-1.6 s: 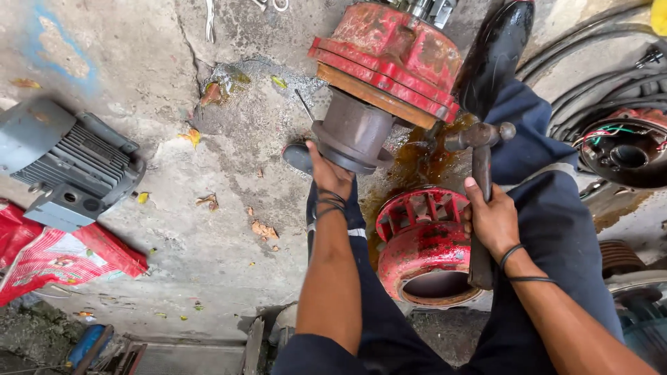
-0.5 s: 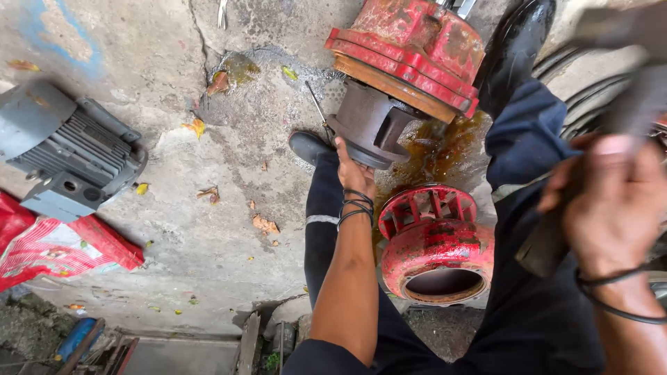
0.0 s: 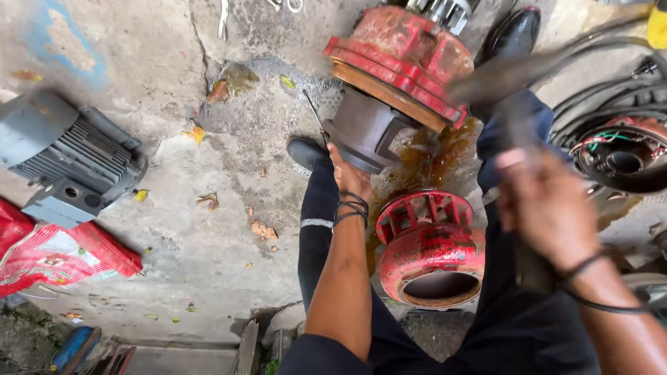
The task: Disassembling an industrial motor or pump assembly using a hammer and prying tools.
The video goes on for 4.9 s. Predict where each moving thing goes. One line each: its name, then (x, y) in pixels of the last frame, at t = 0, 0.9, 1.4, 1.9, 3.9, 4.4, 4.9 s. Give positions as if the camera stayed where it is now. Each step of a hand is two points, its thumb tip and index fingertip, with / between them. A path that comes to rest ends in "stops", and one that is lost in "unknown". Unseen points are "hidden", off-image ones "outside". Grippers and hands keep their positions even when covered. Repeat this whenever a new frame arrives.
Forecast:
ball-peen hammer: (518, 141) (431, 198) (430, 202) (416, 211) (397, 285) (391, 285) (377, 201)
red pump assembly with rotor and gray impeller: (392, 83) (384, 93) (391, 87) (384, 95) (407, 120) (372, 148) (409, 135)
left hand: (327, 153)/(345, 143) (337, 149)/(349, 164) (336, 147)/(348, 157) (328, 147)/(339, 160) (315, 177)/(300, 181) (305, 198)/(300, 198) (352, 195)/(373, 170)
right hand: (505, 162)/(506, 189) (430, 191)/(437, 210) (426, 199)/(432, 220) (417, 206)/(421, 229) (393, 280)/(391, 287) (379, 295)/(380, 309) (390, 214)/(384, 224)

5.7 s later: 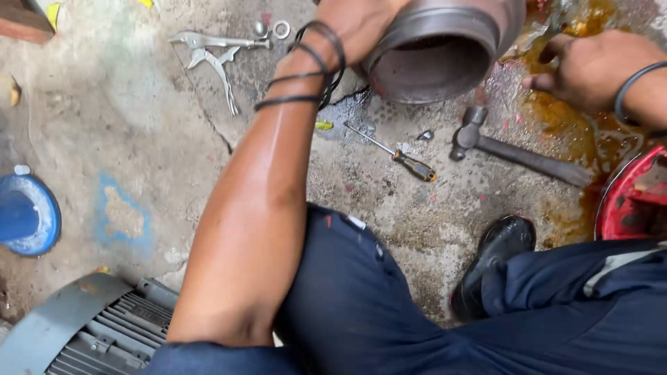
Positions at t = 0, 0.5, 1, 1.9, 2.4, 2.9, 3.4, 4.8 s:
red pump assembly with rotor and gray impeller: (443, 36) (418, 47) (410, 34) outside outside outside outside outside
left hand: (408, 21)/(372, 38) (402, 16)/(377, 17) outside (413, 7)/(376, 28) outside/(380, 25) (418, 1)/(376, 29) outside/(373, 26) outside/(370, 29)
right hand: (530, 83)/(563, 59) (532, 100)/(561, 80) (519, 96)/(546, 73) (488, 66)/(500, 41) (483, 75)/(494, 44) (480, 69)/(493, 41) (481, 68)/(492, 39) (483, 70)/(498, 51)

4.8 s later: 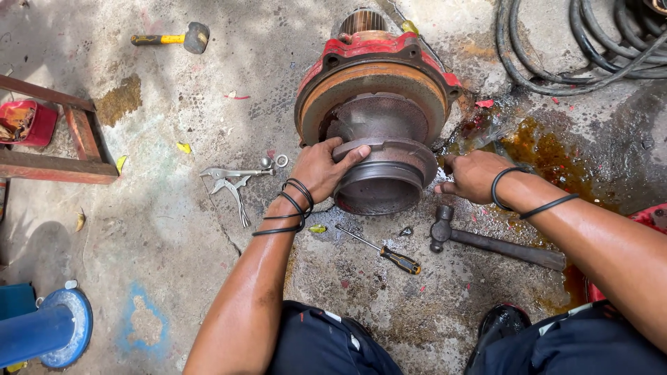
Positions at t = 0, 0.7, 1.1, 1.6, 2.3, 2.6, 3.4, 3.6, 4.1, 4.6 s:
red pump assembly with rotor and gray impeller: (375, 109) (379, 109) (383, 107) (382, 107) (382, 108) (384, 107) (378, 105) (379, 105) (369, 130) (365, 121)
left hand: (366, 150)/(342, 166) (370, 151)/(345, 167) (372, 153)/(352, 164) (373, 153)/(351, 165) (372, 150)/(350, 165) (373, 152)/(350, 166) (377, 148)/(351, 160) (377, 145)/(353, 148) (393, 161)/(360, 165) (393, 156)/(365, 170)
right hand: (438, 188)/(451, 173) (439, 185)/(448, 172) (438, 189)/(447, 169) (437, 188)/(447, 166) (441, 186)/(450, 171) (441, 184)/(451, 171) (427, 154)/(432, 151) (424, 149)/(424, 156) (436, 150)/(438, 150) (437, 143)/(433, 150)

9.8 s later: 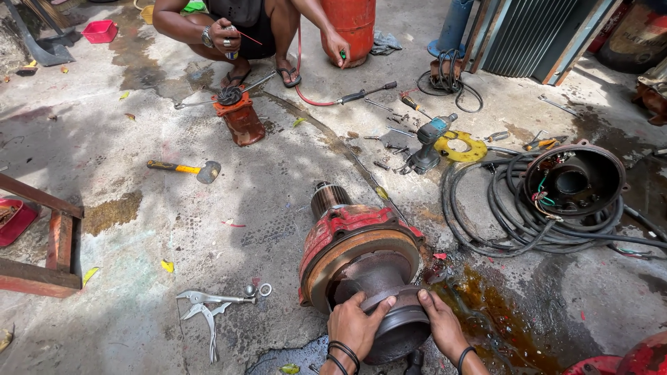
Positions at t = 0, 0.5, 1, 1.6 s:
left hand: (393, 301)/(360, 301) (392, 300)/(359, 299) (395, 302)/(360, 303) (392, 305)/(372, 320)
right hand: (424, 291)/(415, 296) (423, 292)/(417, 295) (425, 295)/(421, 297) (423, 306)/(424, 318)

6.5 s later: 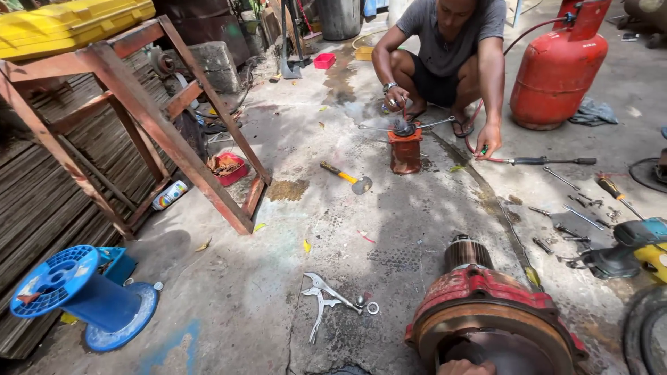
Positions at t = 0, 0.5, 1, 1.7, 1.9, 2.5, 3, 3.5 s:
red pump assembly with rotor and gray impeller: (490, 323) (506, 336) (497, 330) (499, 336) (502, 338) (500, 337) (504, 339) (505, 339)
right hand: outside/(498, 332) outside outside outside outside outside outside outside

